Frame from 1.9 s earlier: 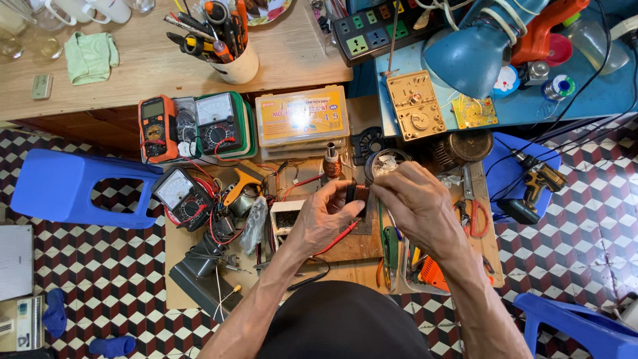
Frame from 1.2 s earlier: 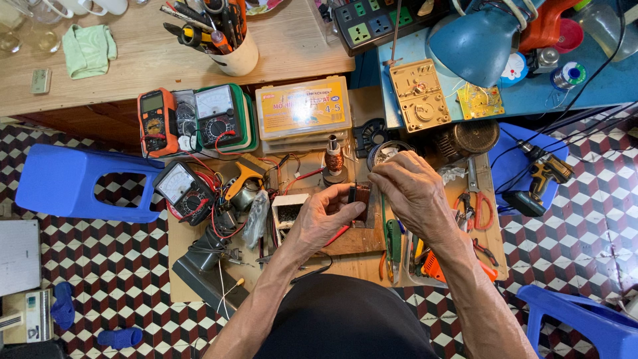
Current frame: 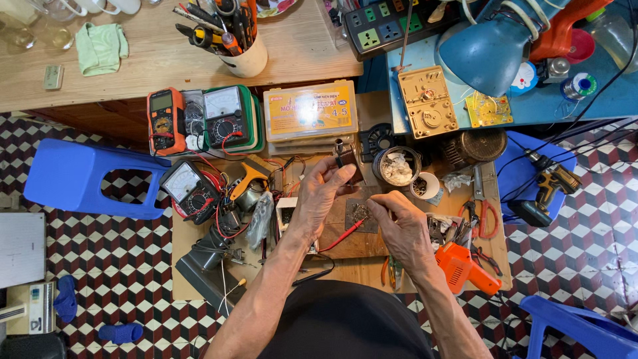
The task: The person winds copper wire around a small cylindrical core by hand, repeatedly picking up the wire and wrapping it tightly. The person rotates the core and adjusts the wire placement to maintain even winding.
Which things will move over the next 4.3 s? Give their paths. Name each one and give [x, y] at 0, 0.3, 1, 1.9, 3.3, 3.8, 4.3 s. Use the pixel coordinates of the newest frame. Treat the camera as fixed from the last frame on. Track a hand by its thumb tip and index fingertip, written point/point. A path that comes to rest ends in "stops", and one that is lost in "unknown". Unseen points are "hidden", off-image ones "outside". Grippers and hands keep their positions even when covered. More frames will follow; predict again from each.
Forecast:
small dark core with copper winding: [348, 167] [349, 167] [334, 222] [368, 220] [370, 205] [362, 151] [367, 145]
thin copper wire strand: [364, 191] [365, 192] [354, 235] [383, 198] [382, 197] [381, 176] [385, 174]
left hand: [350, 170]/[350, 162] [352, 172]/[352, 161] [340, 227]/[334, 211] [371, 235]/[372, 210] [371, 223]/[371, 196] [362, 155]/[367, 150] [367, 145]/[371, 143]
right hand: [370, 205]/[370, 201] [370, 205]/[369, 202] [358, 242]/[359, 243] [390, 194]/[391, 183] [388, 199]/[384, 199] [390, 193]/[387, 189] [394, 187]/[392, 184]

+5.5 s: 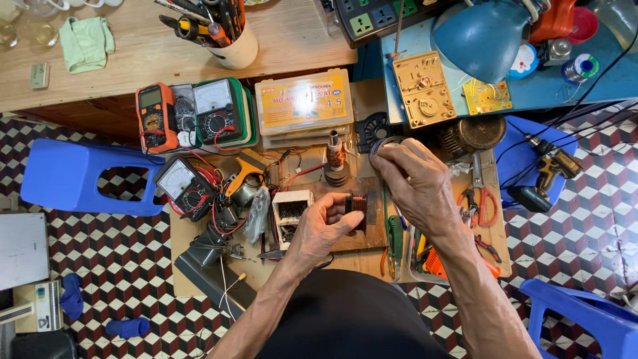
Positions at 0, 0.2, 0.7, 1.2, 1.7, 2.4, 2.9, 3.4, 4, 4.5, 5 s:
small dark core with copper winding: [356, 207] [357, 207] [358, 204] [362, 206] [354, 181] [355, 177] [354, 194] [358, 211] [358, 211] [357, 204] [368, 179]
thin copper wire strand: [369, 175] [370, 173] [372, 171] [371, 180] [370, 195] [372, 197] [372, 191] [369, 177] [371, 176] [366, 187] [382, 192]
left hand: [358, 215]/[355, 201] [359, 213]/[359, 201] [361, 211]/[363, 201] [363, 214]/[366, 202] [354, 187]/[355, 178] [355, 181]/[354, 172] [357, 201]/[351, 187] [360, 222]/[359, 207] [360, 221]/[359, 206] [358, 212]/[361, 198] [361, 176]/[366, 177]
right hand: [377, 159]/[378, 153] [377, 156]/[377, 151] [377, 151]/[379, 145] [374, 169]/[376, 167] [378, 202]/[370, 201] [377, 211]/[375, 209] [382, 196]/[380, 194] [375, 161]/[378, 158] [377, 157]/[378, 155] [372, 181]/[369, 179] [387, 197]/[383, 193]

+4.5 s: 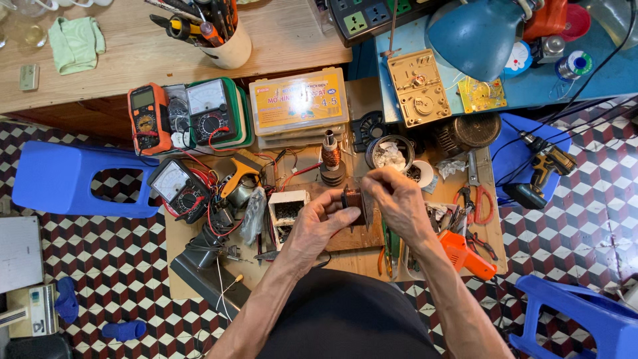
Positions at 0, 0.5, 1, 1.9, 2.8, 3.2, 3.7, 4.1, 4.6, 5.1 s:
small dark core with copper winding: [353, 203] [364, 178] [376, 174] [363, 146] [369, 140] [377, 140] [375, 141] [375, 141] [378, 157] [379, 156]
thin copper wire strand: [362, 186] [378, 191] [391, 178] [378, 144] [382, 137] [389, 139] [387, 140] [387, 140] [391, 171] [392, 177]
left hand: [354, 212]/[357, 198] [357, 175]/[362, 176] [365, 163]/[369, 165] [355, 133]/[361, 137] [360, 125]/[366, 131] [366, 124]/[374, 133] [363, 124]/[375, 133] [365, 127]/[372, 135] [370, 145]/[380, 148] [372, 146]/[383, 141]
right hand: [368, 180]/[365, 178] [383, 196]/[379, 192] [395, 182]/[393, 182] [386, 146]/[381, 148] [394, 139]/[384, 138] [400, 137]/[391, 138] [397, 140]/[389, 140] [396, 143]/[388, 142] [396, 181]/[395, 170] [395, 186]/[395, 176]

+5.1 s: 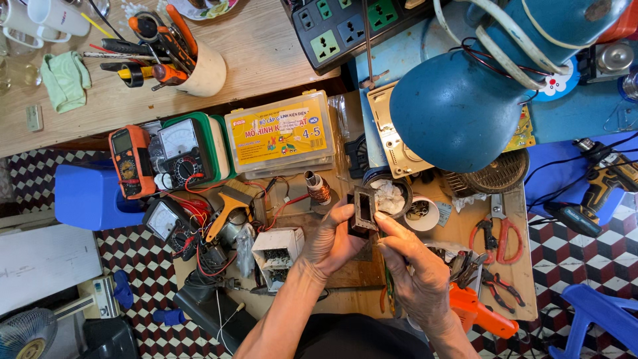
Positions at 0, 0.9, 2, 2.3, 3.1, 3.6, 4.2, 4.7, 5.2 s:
small dark core with copper winding: [363, 211] [364, 190] [363, 218] [364, 224] [364, 226] [332, 203] [325, 277] [340, 301] [355, 302]
thin copper wire strand: [378, 237] [378, 188] [383, 231] [380, 238] [377, 239] [354, 242] [346, 303] [337, 292] [358, 278]
left hand: [353, 203]/[372, 187] [351, 172]/[362, 176] [349, 207]/[355, 204] [350, 213]/[356, 209] [349, 215]/[353, 210] [339, 208]/[320, 186] [333, 289]/[320, 253] [344, 319]/[338, 271] [360, 326]/[354, 276]
right hand: [381, 250]/[380, 237] [387, 194]/[380, 189] [390, 239]/[390, 233] [387, 247]/[385, 240] [381, 247]/[381, 239] [366, 261]/[365, 257] [364, 314]/[366, 303] [340, 280]/[342, 266] [359, 268]/[363, 253]

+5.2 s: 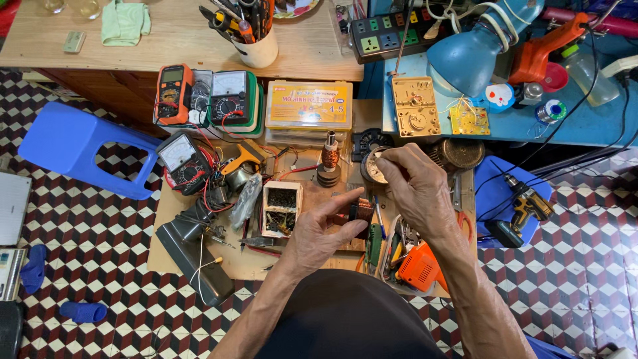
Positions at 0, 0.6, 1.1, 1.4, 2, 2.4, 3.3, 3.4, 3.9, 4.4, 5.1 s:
small dark core with copper winding: [360, 212] [360, 206] [358, 205] [353, 192] [354, 180] [361, 172] [366, 151] [367, 149] [366, 150] [368, 153] [358, 183]
thin copper wire strand: [375, 177] [375, 170] [371, 174] [364, 183] [367, 198] [375, 192] [380, 169] [380, 169] [379, 169] [382, 171] [377, 164]
left hand: [362, 229]/[362, 194] [362, 221]/[362, 188] [360, 218]/[358, 186] [355, 209]/[351, 176] [357, 184]/[341, 160] [362, 176]/[359, 158] [368, 150]/[359, 140] [369, 150]/[359, 140] [367, 150]/[358, 140] [371, 155]/[361, 141] [362, 193]/[360, 166]
right hand: [380, 162]/[382, 158] [383, 159]/[383, 153] [375, 163]/[374, 163] [369, 179]/[366, 181] [373, 202]/[366, 203] [377, 195]/[371, 197] [385, 174]/[381, 178] [385, 174]/[381, 178] [385, 174]/[381, 178] [385, 175]/[381, 178] [387, 167]/[388, 161]

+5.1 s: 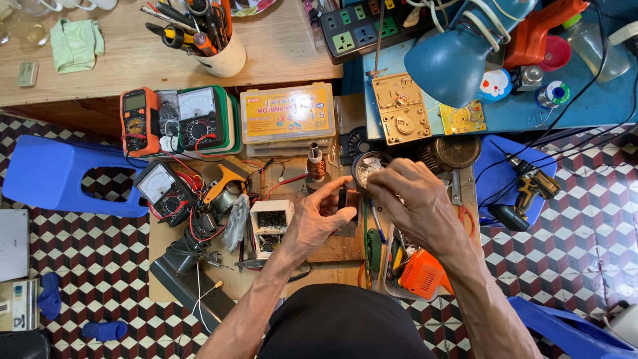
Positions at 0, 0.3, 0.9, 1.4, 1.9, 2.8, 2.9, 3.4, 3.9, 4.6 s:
small dark core with copper winding: [348, 200] [351, 209] [352, 212] [348, 208] [343, 175] [344, 174] [343, 172] [339, 193] [342, 208] [349, 211]
thin copper wire strand: [364, 186] [363, 183] [364, 186] [359, 193] [361, 200] [364, 200] [365, 204] [362, 192] stops
left hand: [353, 212]/[349, 179] [355, 221]/[352, 187] [357, 226]/[353, 191] [353, 223]/[349, 187] [346, 181]/[343, 159] [352, 182]/[340, 158] [350, 177]/[338, 153] [346, 201]/[339, 173] [348, 220]/[342, 188] [351, 226]/[350, 191]
right hand: [375, 190]/[375, 182] [371, 176]/[370, 167] [371, 176]/[371, 171] [364, 190]/[360, 190] [367, 213]/[365, 210] [373, 215]/[371, 213] [377, 219]/[373, 218] [372, 200]/[376, 195] [361, 179]/[363, 173] [364, 182]/[366, 177]

